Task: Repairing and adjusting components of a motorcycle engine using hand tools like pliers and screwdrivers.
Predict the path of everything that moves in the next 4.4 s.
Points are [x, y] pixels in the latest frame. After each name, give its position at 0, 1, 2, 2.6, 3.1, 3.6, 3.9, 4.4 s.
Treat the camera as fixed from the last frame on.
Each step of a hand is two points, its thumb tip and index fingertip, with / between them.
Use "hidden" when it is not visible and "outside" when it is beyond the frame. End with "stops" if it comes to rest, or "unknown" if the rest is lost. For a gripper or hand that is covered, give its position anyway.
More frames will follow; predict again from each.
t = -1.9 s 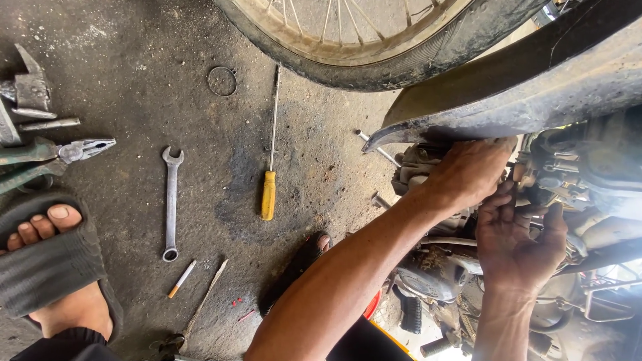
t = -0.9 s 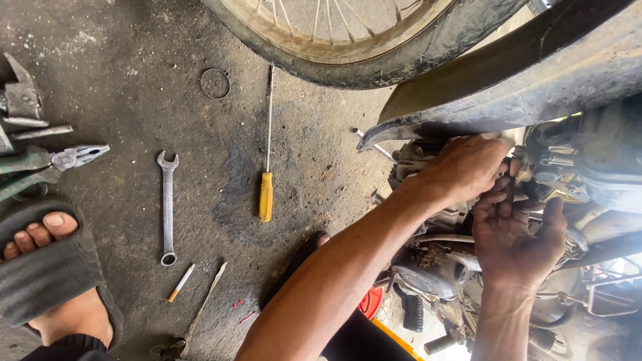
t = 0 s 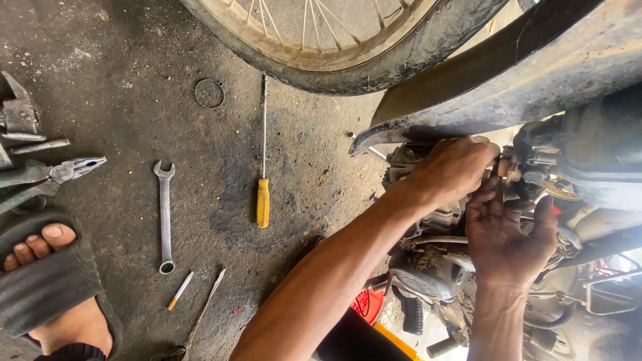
green-handled pliers: [42, 178] [42, 178] [42, 178] [42, 178] [42, 178] [42, 178] [43, 188] [316, 253]
left hand: [482, 171]/[480, 175] [479, 172]/[490, 160] [464, 170]/[477, 166] [476, 171]/[483, 156] [476, 168]/[484, 172] [75, 172]/[92, 152] outside/[59, 177] [312, 273]/[295, 258]
right hand: [544, 200]/[525, 190] [546, 200]/[527, 199] [549, 200]/[521, 185] [548, 200]/[523, 186] [552, 204]/[530, 191] [483, 187]/[484, 168] [580, 213]/[561, 207] [575, 208]/[554, 195]

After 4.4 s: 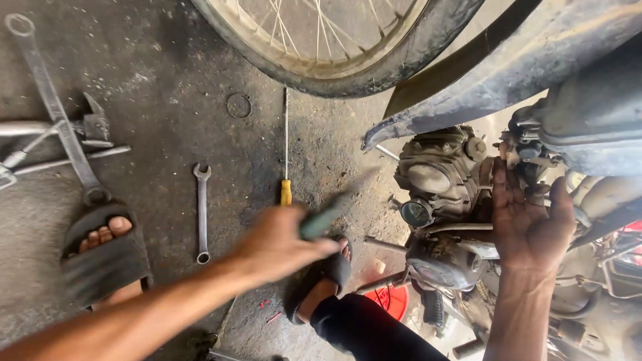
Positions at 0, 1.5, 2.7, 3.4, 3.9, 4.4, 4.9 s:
green-handled pliers: [323, 218] [465, 195] [459, 168] [459, 150] [468, 151] [470, 162] [465, 159]
left hand: [325, 249]/[310, 236] [464, 231]/[468, 213] [459, 177]/[460, 183] [463, 169]/[458, 162] [469, 178]/[454, 172] [474, 192]/[460, 186] [463, 184]/[457, 182]
right hand: [562, 180]/[543, 171] [568, 176]/[546, 179] [573, 175]/[546, 172] [573, 175]/[546, 169] [579, 181]/[545, 173] [584, 178]/[548, 176] [585, 181]/[545, 166]

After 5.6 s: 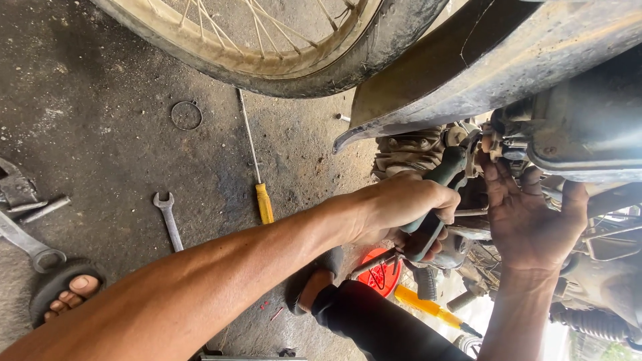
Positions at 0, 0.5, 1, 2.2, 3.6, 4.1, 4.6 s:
green-handled pliers: [446, 178] [453, 180] [451, 195] outside stops
small round valve cover cap: [455, 135] [455, 135] [455, 135] [455, 135] [455, 135] [449, 145] [455, 161]
left hand: [449, 220]/[442, 215] [453, 221]/[448, 224] [458, 235]/[452, 241] outside [68, 227]/[60, 208] [457, 172]/[466, 130] [468, 178]/[468, 153]
right hand: [578, 178]/[538, 171] [580, 175]/[541, 168] [590, 184]/[537, 163] [528, 165]/[516, 168] [512, 233]/[501, 220] outside/[490, 326] [483, 354]/[469, 312]

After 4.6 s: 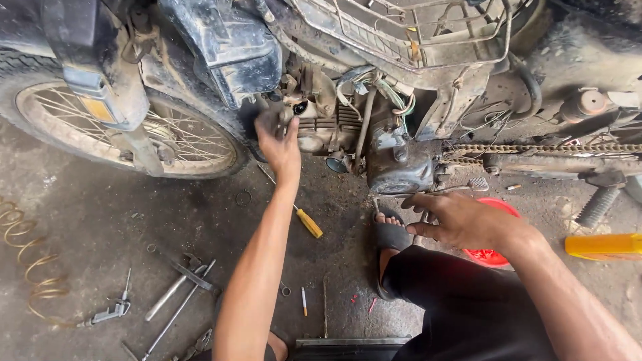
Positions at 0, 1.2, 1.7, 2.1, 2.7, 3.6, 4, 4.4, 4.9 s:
round metal cap with attached hose: [338, 164] [338, 164] [293, 151] [276, 124] [294, 130] [298, 116] [300, 115] [304, 116] [307, 115]
small round valve cover cap: [280, 120] [283, 261] stops
left hand: [299, 120]/[277, 112] [286, 202]/[293, 203] [290, 186]/[283, 171] [290, 150]/[269, 135] [293, 136]/[279, 120] [292, 125]/[281, 108] [293, 126]/[285, 109] [294, 129]/[286, 109] [297, 128]/[287, 104]
right hand: [409, 230]/[406, 204] [351, 173]/[362, 170] [299, 168]/[311, 170] [275, 134]/[290, 141] [299, 118]/[307, 129] [313, 100]/[310, 102] [311, 99]/[309, 101] [316, 99]/[313, 102] [318, 106]/[316, 101]

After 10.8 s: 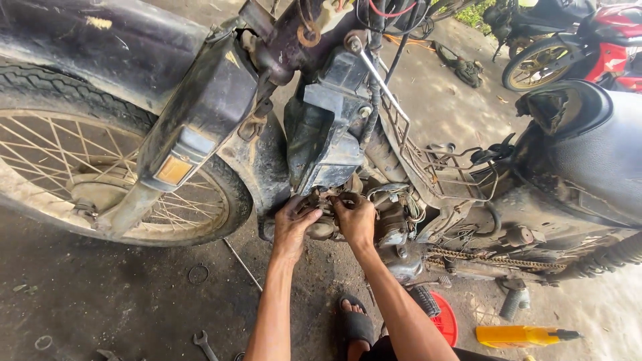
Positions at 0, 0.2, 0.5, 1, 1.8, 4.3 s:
round metal cap with attached hose: [323, 204] [325, 203] [325, 204] [324, 205] [323, 201] [341, 193]
right hand: [336, 203]/[337, 202] [336, 201]/[337, 200] [334, 199]/[336, 199] [332, 200]/[335, 198] [336, 196]/[339, 198] [363, 197]/[361, 196]

